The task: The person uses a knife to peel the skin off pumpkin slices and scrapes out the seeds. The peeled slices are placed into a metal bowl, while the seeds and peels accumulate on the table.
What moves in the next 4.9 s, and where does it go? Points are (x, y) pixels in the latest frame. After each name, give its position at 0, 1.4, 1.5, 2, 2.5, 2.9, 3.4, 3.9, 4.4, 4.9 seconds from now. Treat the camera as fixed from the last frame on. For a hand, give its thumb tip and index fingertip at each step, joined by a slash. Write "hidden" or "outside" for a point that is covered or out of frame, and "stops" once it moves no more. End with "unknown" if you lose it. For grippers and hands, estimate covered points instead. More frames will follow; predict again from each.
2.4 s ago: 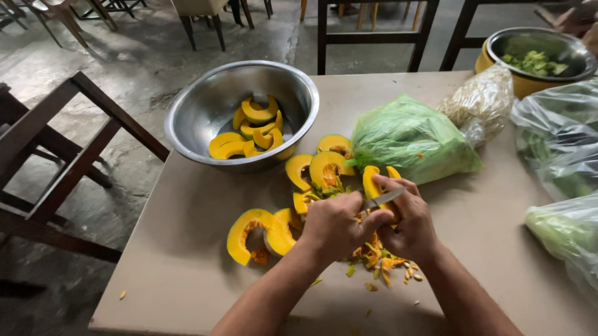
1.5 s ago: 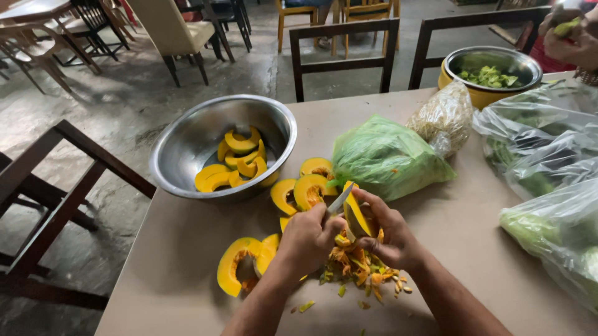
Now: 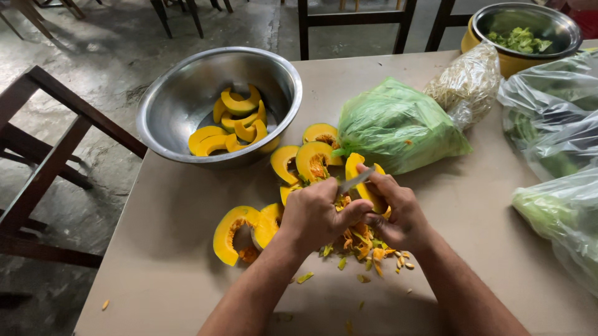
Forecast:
small paring knife: (353, 182) (363, 186) (361, 184) (370, 189) (348, 176) (352, 180) (359, 183) (367, 191) (358, 179) (364, 184)
curved pumpkin slice: (363, 183) (360, 178) (360, 176) (358, 176) (377, 177) (360, 186) (362, 184) (362, 178) (365, 177) (366, 175)
left hand: (371, 205)/(336, 204) (366, 195)/(344, 193) (368, 197)/(344, 194) (365, 197)/(344, 199) (354, 183)/(336, 204) (370, 209)/(333, 209) (368, 204)/(335, 207) (365, 202)/(339, 210) (362, 202)/(334, 203) (366, 196)/(339, 211)
right hand: (362, 218)/(364, 170) (366, 202)/(361, 162) (366, 204)/(362, 164) (364, 202)/(363, 164) (394, 179)/(380, 145) (376, 209)/(360, 176) (375, 208)/(361, 176) (371, 206)/(363, 170) (369, 208)/(366, 166) (371, 207)/(369, 169)

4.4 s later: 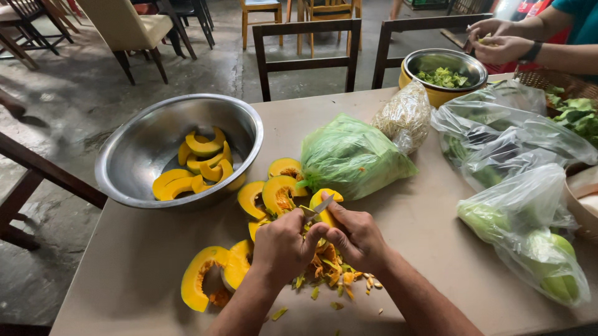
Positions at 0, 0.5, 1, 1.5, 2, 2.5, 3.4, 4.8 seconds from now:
left hand: (325, 228)/(301, 233) (326, 222)/(304, 239) (332, 233)/(302, 235) (336, 237)/(302, 238) (332, 228)/(303, 239) (328, 228)/(303, 232) (332, 234)/(299, 228) (340, 241)/(303, 232)
right hand: (330, 233)/(324, 194) (333, 232)/(327, 197) (340, 229)/(331, 196) (336, 238)/(323, 194) (334, 236)/(324, 193) (329, 236)/(318, 191) (337, 216)/(331, 184) (339, 217)/(335, 186)

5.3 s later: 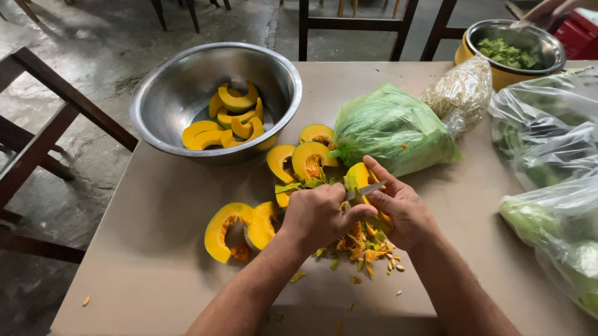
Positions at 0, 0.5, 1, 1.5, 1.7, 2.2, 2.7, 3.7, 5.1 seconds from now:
small paring knife: (367, 189) (369, 185) (376, 203) (373, 190) (378, 198) (356, 183) (332, 176) (207, 146) (192, 132)
curved pumpkin slice: (363, 189) (366, 184) (367, 182) (368, 183) (372, 183) (384, 183) (344, 173) (249, 121) (256, 126)
curved pumpkin slice: (217, 229) (217, 229) (217, 229) (217, 229) (217, 229) (217, 229) (217, 229) hidden (225, 242)
left hand: (373, 211)/(336, 207) (386, 219)/(344, 208) (379, 215)/(347, 213) (388, 224)/(346, 207) (386, 218)/(353, 212) (330, 175)/(342, 220) (361, 196)/(335, 193) (233, 126)/(238, 137) (209, 125)/(188, 136)
right hand: (370, 194)/(370, 164) (375, 186)/(378, 157) (375, 184)/(381, 159) (381, 181)/(388, 159) (383, 181)/(390, 162) (405, 170)/(388, 150) (344, 215)/(353, 176) (333, 218)/(341, 192) (239, 222)/(241, 218)

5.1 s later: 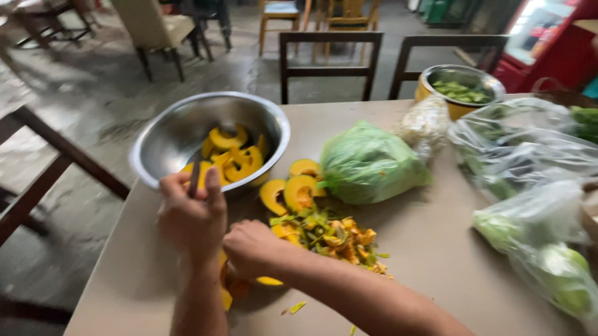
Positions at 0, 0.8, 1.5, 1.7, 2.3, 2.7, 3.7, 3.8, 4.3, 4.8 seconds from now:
small paring knife: (194, 175) (305, 200) (310, 196) (312, 194) (316, 190) (332, 194) (345, 198) (346, 198) (354, 209) (363, 215)
curved pumpkin slice: (224, 280) (327, 220) (341, 243) (335, 233) (348, 219) (353, 218) (361, 218) (362, 218) (370, 214) (374, 218)
left hand: (211, 168)/(190, 179) (327, 219)/(316, 212) (320, 228)/(313, 232) (318, 214)/(316, 220) (309, 201)/(314, 200) (316, 208)/(325, 195) (324, 216)/(336, 198) (325, 214)/(336, 197) (340, 226)/(346, 206) (339, 236)/(355, 217)
right hand: (237, 259)/(238, 255) (345, 206)/(348, 201) (370, 281)/(332, 215) (368, 270)/(335, 210) (340, 265)/(341, 203) (342, 255)/(346, 200) (352, 247)/(352, 196) (352, 251)/(350, 197) (363, 248)/(357, 189) (372, 257)/(356, 190)

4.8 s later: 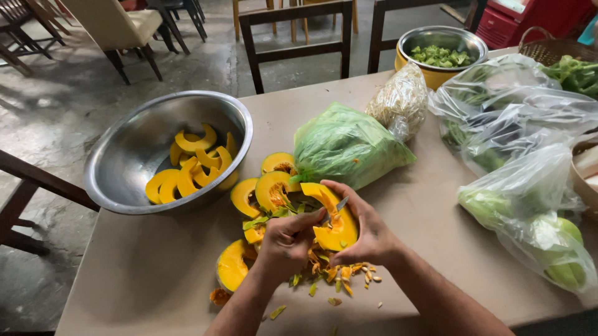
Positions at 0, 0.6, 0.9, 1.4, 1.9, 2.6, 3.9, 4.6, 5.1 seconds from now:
small paring knife: (335, 209) (335, 210) (339, 220) (342, 226) (353, 228) (355, 229) (362, 239) (321, 213) (298, 198)
curved pumpkin slice: (338, 217) (340, 213) (345, 212) (346, 215) (343, 220) (350, 216) (345, 233) (347, 224) (347, 198)
left hand: (311, 234)/(325, 213) (312, 232)/(326, 213) (324, 237)/(335, 225) (324, 241)/(335, 227) (329, 246)/(340, 235) (332, 249)/(341, 240) (356, 280)/(355, 266) (337, 264)/(327, 283) (328, 232)/(290, 239)
right hand: (335, 261)/(321, 184) (341, 258)/(324, 180) (351, 261)/(329, 178) (355, 264)/(326, 180) (360, 268)/(321, 188) (374, 263)/(328, 188) (371, 282)/(319, 206) (365, 268)/(320, 196) (327, 236)/(346, 164)

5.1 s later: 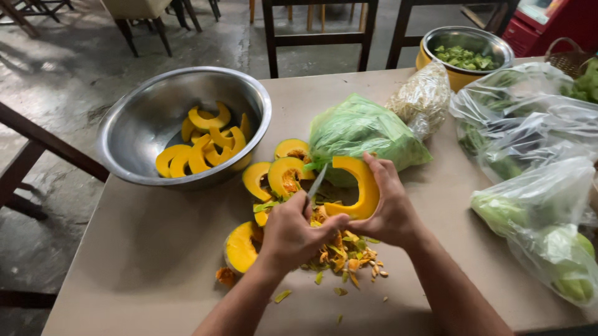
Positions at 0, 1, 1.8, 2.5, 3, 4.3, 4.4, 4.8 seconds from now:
small paring knife: (317, 183) (291, 175) (285, 168) (309, 185) (314, 188) (321, 185) (322, 187) (334, 199)
curved pumpkin slice: (364, 189) (360, 192) (331, 200) (330, 206) (331, 206) (330, 205) (330, 206) (330, 200)
left hand: (345, 220)/(305, 223) (305, 204)/(302, 190) (318, 193)/(302, 185) (330, 222)/(296, 218) (329, 216)/(295, 219) (342, 226)/(301, 219) (343, 222)/(303, 219) (339, 215)/(308, 222)
right hand: (340, 225)/(367, 154) (333, 223)/(362, 155) (340, 236)/(328, 217) (330, 229)/(328, 213) (331, 234)/(326, 214) (333, 236)/(325, 211) (333, 236)/(325, 210) (336, 232)/(332, 215)

